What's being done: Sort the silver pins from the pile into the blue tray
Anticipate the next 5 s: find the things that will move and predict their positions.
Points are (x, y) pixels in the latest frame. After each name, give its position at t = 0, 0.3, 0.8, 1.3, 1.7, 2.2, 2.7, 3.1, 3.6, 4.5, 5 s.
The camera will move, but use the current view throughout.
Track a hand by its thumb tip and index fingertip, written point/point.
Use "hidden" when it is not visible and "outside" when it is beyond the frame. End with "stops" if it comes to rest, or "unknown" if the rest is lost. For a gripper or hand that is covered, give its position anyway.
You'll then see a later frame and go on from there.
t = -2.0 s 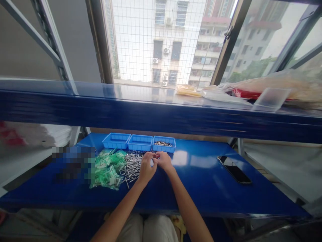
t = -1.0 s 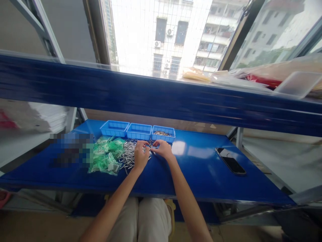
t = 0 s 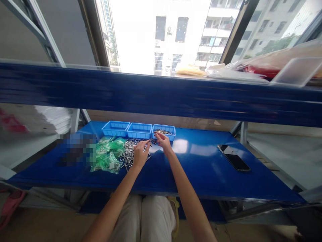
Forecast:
silver pin: (150, 142) (150, 142) (146, 141) (157, 132) hidden hidden hidden hidden hidden hidden hidden
silver pin: hidden hidden hidden hidden hidden (153, 145) (154, 147) (157, 150) (159, 156) stops
left hand: (150, 144)/(151, 141) (151, 144)/(151, 143) (145, 142)/(146, 142) (151, 145)/(151, 146) (151, 145)/(152, 147) (152, 147)/(153, 148) (152, 153)/(154, 154) (153, 157)/(155, 157) (153, 159)/(154, 159) (156, 166)/(156, 165) (161, 170)/(162, 164)
right hand: (155, 134)/(154, 133) (151, 139)/(149, 138) (149, 142)/(148, 144) (158, 133)/(157, 134) (157, 137)/(156, 135) (153, 144)/(153, 142) (156, 144)/(156, 143) (160, 146)/(159, 146) (162, 152)/(162, 150) (160, 154)/(159, 154) (161, 157)/(161, 157)

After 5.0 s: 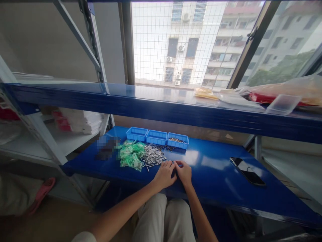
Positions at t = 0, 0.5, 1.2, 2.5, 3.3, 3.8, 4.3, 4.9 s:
left hand: (175, 175)/(177, 169) (176, 178)/(177, 173) (174, 177)/(176, 173) (166, 162)/(167, 157) (165, 161)/(165, 162) (167, 163)/(167, 163) (168, 164)/(167, 164) (166, 162)/(165, 162)

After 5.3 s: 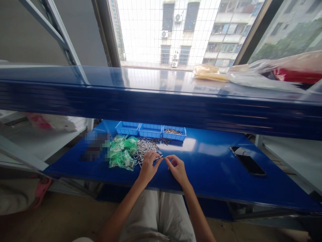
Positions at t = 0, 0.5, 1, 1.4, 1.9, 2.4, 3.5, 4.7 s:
right hand: (166, 159)/(166, 160) (166, 160)/(166, 160) (169, 152)/(168, 153) (174, 135)/(173, 134) (170, 144)/(172, 142) (172, 145)/(171, 140) (169, 149)/(167, 144) (171, 153)/(168, 150)

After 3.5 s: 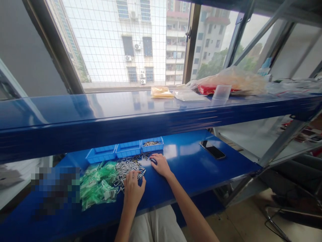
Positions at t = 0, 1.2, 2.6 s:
left hand: (142, 176)/(141, 174) (146, 178)/(147, 176) (156, 173)/(155, 169)
right hand: (152, 162)/(149, 158) (154, 166)/(151, 163) (154, 165)/(154, 166)

